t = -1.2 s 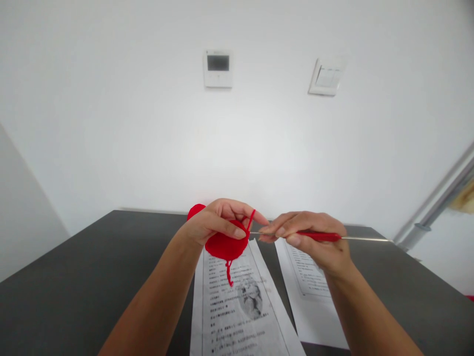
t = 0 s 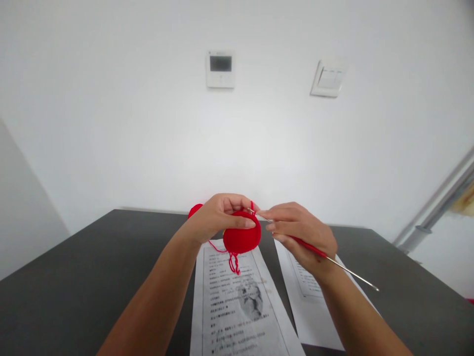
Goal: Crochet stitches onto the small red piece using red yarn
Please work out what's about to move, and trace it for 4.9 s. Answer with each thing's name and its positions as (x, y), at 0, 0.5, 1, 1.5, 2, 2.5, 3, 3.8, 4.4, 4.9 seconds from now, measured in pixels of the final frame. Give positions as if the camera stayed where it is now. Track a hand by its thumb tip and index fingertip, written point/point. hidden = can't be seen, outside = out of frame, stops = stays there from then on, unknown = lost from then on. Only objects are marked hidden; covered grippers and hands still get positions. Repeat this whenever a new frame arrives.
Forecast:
small red crochet piece: (242, 235) (249, 231) (249, 232) (250, 232) (250, 229) (255, 234) (255, 226) (260, 222) (249, 211) (255, 221)
red-handled metal crochet hook: (307, 244) (310, 235) (312, 226) (316, 230) (305, 238) (286, 241) (293, 233) (293, 240) (287, 231) (300, 227)
left hand: (257, 226)/(256, 215) (263, 218)/(264, 201) (257, 214)/(260, 208) (256, 214)/(261, 207) (247, 210)/(257, 209) (250, 213)/(261, 212) (255, 207)/(257, 194) (262, 204)/(262, 194) (244, 198)/(249, 187) (252, 205)/(258, 202)
right hand: (274, 235)/(264, 232) (277, 225)/(267, 222) (284, 220)/(277, 221) (284, 224)/(275, 226) (274, 224)/(261, 227) (265, 225)/(257, 228) (271, 226)/(260, 221) (272, 232)/(258, 221) (269, 223)/(257, 220) (275, 220)/(267, 215)

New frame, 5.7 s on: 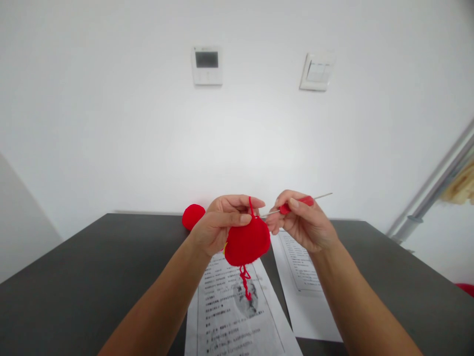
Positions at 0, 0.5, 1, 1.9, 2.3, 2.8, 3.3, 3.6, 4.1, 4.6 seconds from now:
small red crochet piece: (247, 241) (239, 221) (238, 224) (244, 227) (235, 234) (244, 228) (245, 211) (243, 213) (238, 230) (240, 238)
red-handled metal crochet hook: (296, 205) (305, 221) (302, 212) (287, 205) (290, 220) (296, 236) (292, 228) (289, 240) (295, 229) (291, 234)
left hand: (256, 218)/(257, 207) (248, 205)/(247, 193) (248, 207)/(248, 197) (250, 210)/(247, 204) (246, 218)/(241, 215) (253, 214)/(254, 214) (245, 192)/(250, 189) (242, 185)/(251, 186) (245, 216)/(255, 198) (250, 223)/(259, 198)
right hand: (287, 200)/(277, 208) (275, 218)/(263, 215) (276, 206)/(266, 207) (280, 194)/(272, 197) (274, 216)/(265, 210) (265, 226)/(250, 220) (267, 215)/(254, 209) (263, 222)/(251, 214) (266, 224)/(254, 221) (260, 230)/(248, 223)

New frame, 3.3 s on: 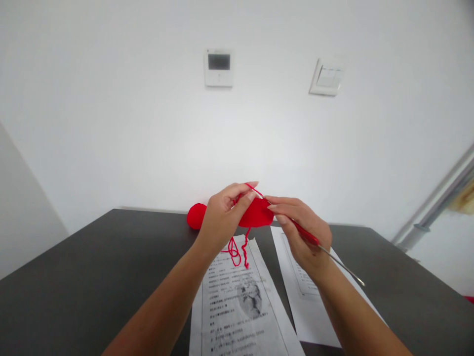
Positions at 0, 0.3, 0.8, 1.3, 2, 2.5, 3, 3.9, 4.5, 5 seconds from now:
small red crochet piece: (256, 213) (254, 214) (249, 231) (250, 239) (224, 229) (223, 234) (222, 235) (221, 239) (240, 240) (250, 239)
red-handled metal crochet hook: (304, 231) (301, 243) (308, 233) (304, 237) (312, 232) (315, 237) (315, 241) (322, 239) (311, 239) (308, 237)
left hand: (256, 193)/(261, 191) (253, 187)/(261, 188) (256, 217)/(265, 200) (261, 225)/(269, 201) (240, 221)/(263, 204) (239, 229)/(263, 214) unknown
right hand: (278, 218)/(266, 211) (274, 224)/(264, 216) (277, 227)/(267, 223) (271, 232)/(262, 225) (283, 230)/(275, 224) (287, 239)/(278, 232) (285, 240)/(276, 234) (294, 244)/(284, 240) (279, 233)/(274, 227) (274, 229)/(267, 228)

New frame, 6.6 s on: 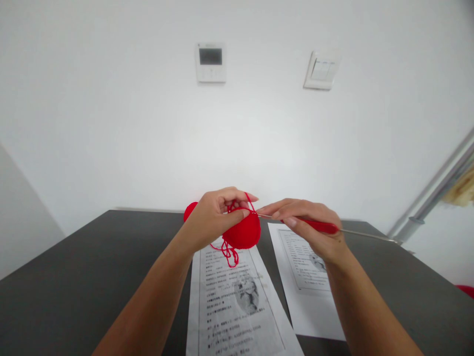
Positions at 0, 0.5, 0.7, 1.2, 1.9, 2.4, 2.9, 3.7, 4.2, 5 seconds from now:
small red crochet piece: (242, 230) (243, 225) (242, 223) (242, 222) (246, 225) (245, 219) (245, 213) (239, 211) (243, 224) (233, 235)
red-handled metal crochet hook: (314, 224) (303, 235) (297, 237) (303, 223) (291, 229) (285, 232) (279, 238) (285, 220) (309, 207) (288, 216)
left hand: (246, 211)/(256, 205) (243, 206)/(252, 205) (240, 204)/(252, 205) (239, 203)/(253, 207) (242, 204)/(255, 209) (251, 202)/(249, 185) (255, 197)/(251, 184) (238, 198)/(247, 196) (255, 209)/(253, 200) (250, 214)/(249, 207)
right hand: (283, 220)/(273, 222) (274, 222)/(256, 224) (271, 222)/(253, 222) (274, 213)/(260, 212) (264, 217)/(250, 217) (263, 222)/(256, 214) (259, 220)/(250, 213) (265, 215)/(253, 209) (287, 202)/(281, 206) (286, 220)/(281, 222)

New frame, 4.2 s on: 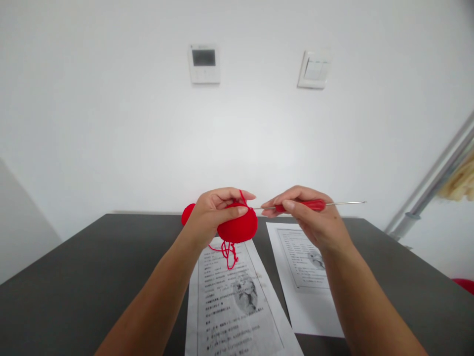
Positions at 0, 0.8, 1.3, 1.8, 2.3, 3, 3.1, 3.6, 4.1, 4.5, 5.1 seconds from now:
small red crochet piece: (238, 224) (227, 236) (224, 239) (225, 234) (230, 225) (233, 228) (232, 232) (238, 228) (239, 213) (231, 223) (217, 226)
red-handled metal crochet hook: (302, 206) (282, 215) (272, 210) (274, 210) (293, 235) (290, 230) (290, 232) (284, 233) (265, 235) (279, 232) (288, 235)
left hand: (249, 209)/(248, 200) (243, 214)/(243, 207) (238, 218)/(239, 211) (236, 215)/(237, 208) (240, 211)/(243, 203) (246, 217)/(250, 204) (244, 219)/(249, 205) (250, 211)/(254, 188) (245, 200)/(242, 176) (240, 212)/(251, 193) (235, 216)/(248, 195)
right hand: (281, 202)/(276, 205) (280, 219)/(275, 221) (267, 203)/(261, 212) (268, 200)/(262, 209) (268, 226)/(260, 223) (264, 228)/(249, 222) (262, 230)/(248, 223) (258, 224)/(246, 220) (249, 219)/(240, 212) (255, 220)/(244, 214) (259, 227)/(246, 221)

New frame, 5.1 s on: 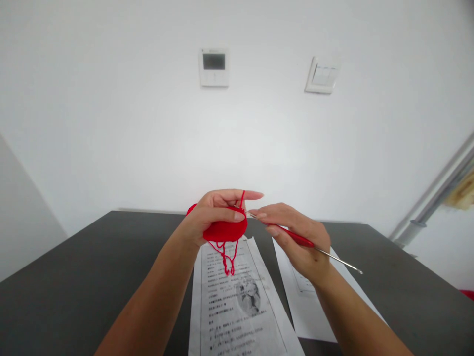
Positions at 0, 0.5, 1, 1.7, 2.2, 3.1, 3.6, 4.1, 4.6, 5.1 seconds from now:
small red crochet piece: (226, 226) (212, 225) (215, 231) (230, 232) (240, 234) (245, 229) (244, 232) (243, 230) (244, 225) (241, 224)
red-handled metal crochet hook: (298, 237) (297, 235) (304, 229) (298, 221) (294, 237) (303, 223) (311, 225) (308, 229) (298, 237) (288, 242)
left hand: (244, 217)/(256, 197) (230, 216)/(250, 200) (233, 222)/(253, 211) (247, 224)/(242, 216) (259, 224)/(263, 206) (251, 210)/(252, 206) (247, 214)/(252, 215) (241, 215)/(254, 210) (240, 210)/(252, 204) (236, 208)/(249, 204)
right hand: (268, 229)/(257, 222) (273, 229)/(262, 224) (279, 231)/(274, 226) (288, 218)/(282, 215) (266, 229)/(258, 226) (278, 217)/(275, 216) (283, 221)/(275, 227) (279, 224)/(266, 230) (274, 225)/(257, 227) (267, 227)/(251, 226)

